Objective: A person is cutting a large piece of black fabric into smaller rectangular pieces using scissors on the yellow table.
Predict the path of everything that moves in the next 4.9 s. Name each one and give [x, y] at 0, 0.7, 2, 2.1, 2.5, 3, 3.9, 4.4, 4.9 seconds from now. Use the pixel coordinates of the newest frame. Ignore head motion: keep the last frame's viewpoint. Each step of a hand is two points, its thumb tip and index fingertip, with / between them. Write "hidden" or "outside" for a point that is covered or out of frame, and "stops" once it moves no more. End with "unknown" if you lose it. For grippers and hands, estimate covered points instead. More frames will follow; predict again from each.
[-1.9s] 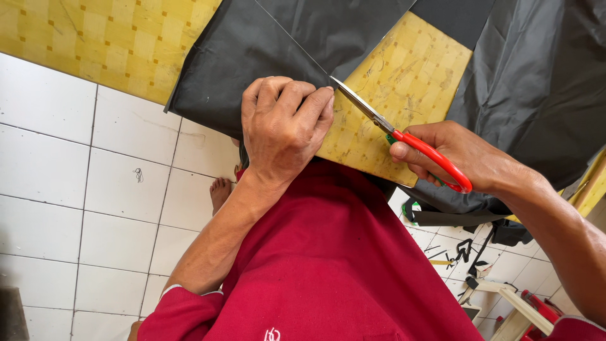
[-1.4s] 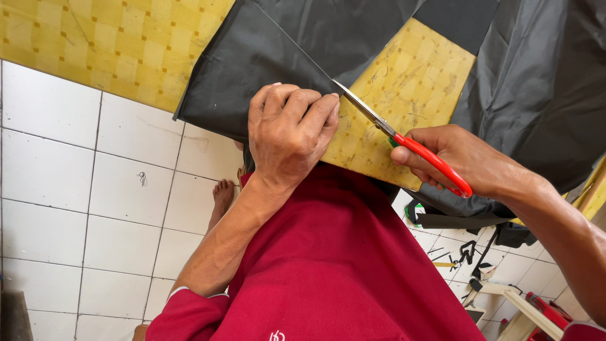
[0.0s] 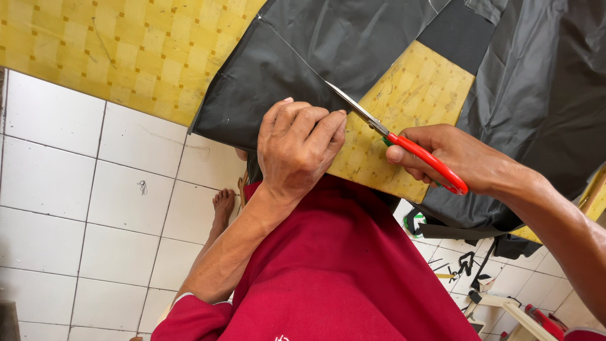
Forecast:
scissors with red and green handles: [391, 136] [384, 133] [368, 117] [367, 119] [362, 112] [356, 106] [342, 94] [336, 88] [333, 86]
small black fabric rectangle: [258, 91] [256, 87] [254, 85] [251, 85] [251, 86] [248, 86] [244, 85] stops
right hand: [386, 159]/[420, 176] [378, 156]/[414, 171] [361, 139]/[399, 156] [361, 140]/[400, 156] [354, 133]/[394, 151] [348, 126]/[387, 146] [335, 115]/[372, 139] [329, 110]/[370, 134] [326, 108]/[362, 130]

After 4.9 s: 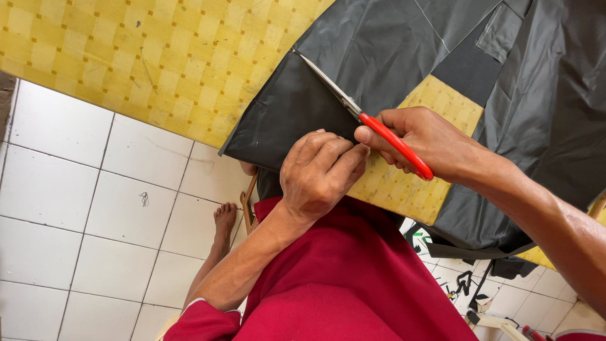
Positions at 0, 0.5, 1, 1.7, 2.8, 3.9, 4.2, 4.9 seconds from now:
scissors with red and green handles: [363, 117] [358, 112] [355, 104] [471, 175] [507, 90] [496, 98] [497, 94] [499, 87]
small black fabric rectangle: [285, 114] [286, 113] [288, 111] [181, 61] [203, 72] stops
small black fabric rectangle: hidden hidden hidden [395, 42] [375, 28] [376, 23] stops
left hand: [363, 149]/[362, 154] [364, 149]/[362, 153] [364, 146]/[360, 155] [306, 73]/[297, 62] [453, 52]/[455, 55] [443, 44]/[461, 51] [440, 46]/[461, 50] [439, 46]/[460, 55]
right hand: [355, 136]/[389, 158] [349, 130]/[380, 155] [347, 124]/[376, 149] [460, 196]/[469, 210] [507, 106]/[502, 135] [495, 115]/[506, 138] [491, 113]/[522, 132] [491, 107]/[522, 127]

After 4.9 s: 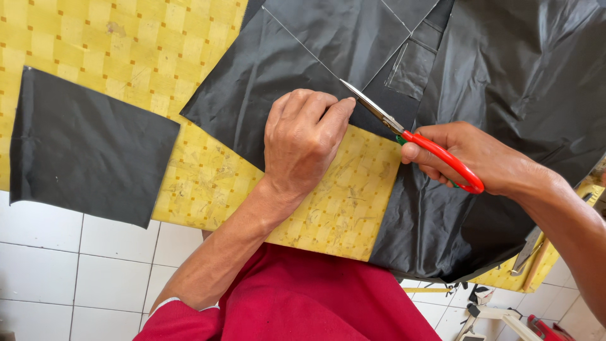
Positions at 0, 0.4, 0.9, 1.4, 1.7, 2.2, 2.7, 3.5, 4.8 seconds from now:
scissors with red and green handles: [406, 134] [399, 130] [393, 123] [388, 117] [382, 110] [377, 104] [370, 101] [358, 95] [343, 90]
small black fabric rectangle: [258, 85] [258, 85] [257, 84] [257, 84] [256, 84] [254, 85] [253, 87] [252, 91] [251, 96]
left hand: [325, 107]/[344, 117] [325, 108]/[345, 116] [327, 107]/[345, 113] [332, 106]/[345, 114] [330, 105]/[345, 113] [330, 108]/[344, 113] [329, 108]/[343, 114] [330, 112]/[337, 121] [331, 119]/[337, 129]
right hand: [399, 156]/[432, 175] [393, 150]/[429, 170] [387, 143]/[422, 163] [382, 138]/[414, 157] [376, 131]/[394, 153] [373, 125]/[391, 148] [365, 121]/[380, 144] [352, 116]/[372, 139] [336, 109]/[374, 132]

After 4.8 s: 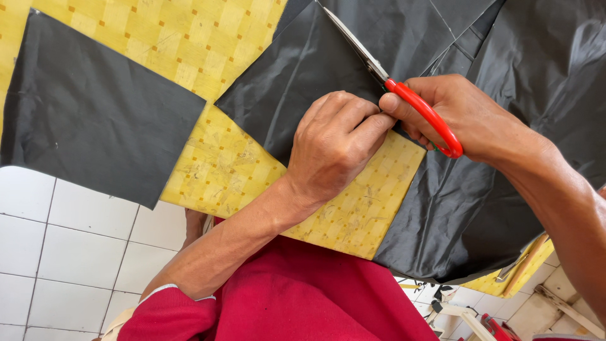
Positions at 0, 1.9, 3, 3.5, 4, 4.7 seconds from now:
scissors with red and green handles: [390, 84] [521, 212] outside hidden hidden [489, 321]
small black fabric rectangle: [299, 78] outside [130, 72] stops
black fabric strip with chalk lines: [398, 27] [398, 27] [465, 9] [365, 203] [390, 235] [409, 240]
large black fabric sheet: [535, 99] [535, 99] [516, 181] [451, 185] [346, 193] [346, 193]
left hand: [380, 114]/[384, 126] [154, 6]/[154, 25] outside [355, 258]/[354, 214] [374, 271]/[377, 257] [396, 278]/[403, 278]
right hand: [379, 104]/[416, 133] [500, 222]/[502, 247] [592, 248]/outside unknown

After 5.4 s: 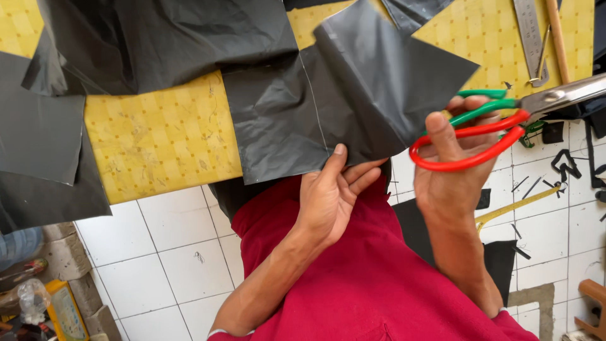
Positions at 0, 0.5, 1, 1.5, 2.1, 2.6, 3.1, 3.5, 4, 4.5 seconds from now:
scissors with red and green handles: [519, 108] [510, 142] [390, 229] [362, 205] [355, 205] [354, 206] [353, 206] [353, 207] [352, 199] [349, 191]
black fabric strip with chalk lines: [341, 97] [348, 99] [345, 102] [337, 105] [333, 106] [334, 106] [334, 105] [334, 101] [331, 99] [329, 96]
left hand: [343, 152]/[350, 177] [351, 200]/[348, 191] [320, 155]/[327, 157] [318, 158]/[327, 162] [317, 156]/[325, 161] [316, 157]/[325, 161] [317, 157]/[324, 160] [317, 159]/[323, 161] [314, 158]/[323, 161] [312, 160]/[321, 163]
right hand: [434, 123]/[470, 114] [459, 147]/[479, 148] [393, 252]/[377, 248] [364, 227]/[351, 231] [355, 226]/[344, 230] [354, 227]/[342, 230] [349, 224]/[341, 230] [348, 223]/[343, 232] [346, 216]/[342, 224] [343, 208]/[340, 218]

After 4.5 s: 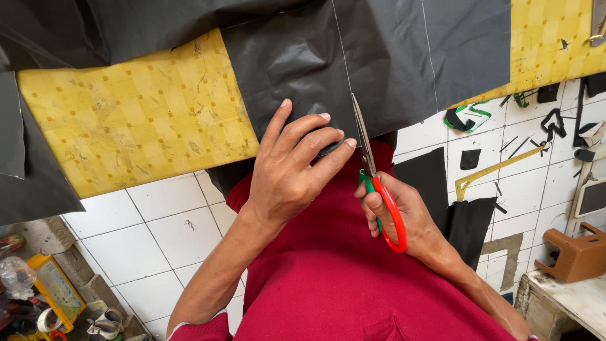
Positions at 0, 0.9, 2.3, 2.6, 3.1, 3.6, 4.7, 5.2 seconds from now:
scissors with red and green handles: [374, 176] [371, 159] [370, 140] [370, 137] [366, 127] [367, 117] [360, 110] [361, 108]
black fabric strip with chalk lines: [367, 63] [366, 58] [364, 56] [354, 53] [360, 55] stops
left hand: [339, 146]/[351, 149] [337, 147]/[350, 150] [334, 153]/[346, 154] [330, 155]/[341, 156] [329, 155]/[340, 156] stops
right hand: [370, 198]/[360, 205] [367, 180]/[356, 189] [361, 163]/[366, 182] [360, 158]/[367, 182] [356, 145]/[368, 176] [356, 137]/[367, 168] [349, 130]/[360, 163] [349, 129]/[360, 165]

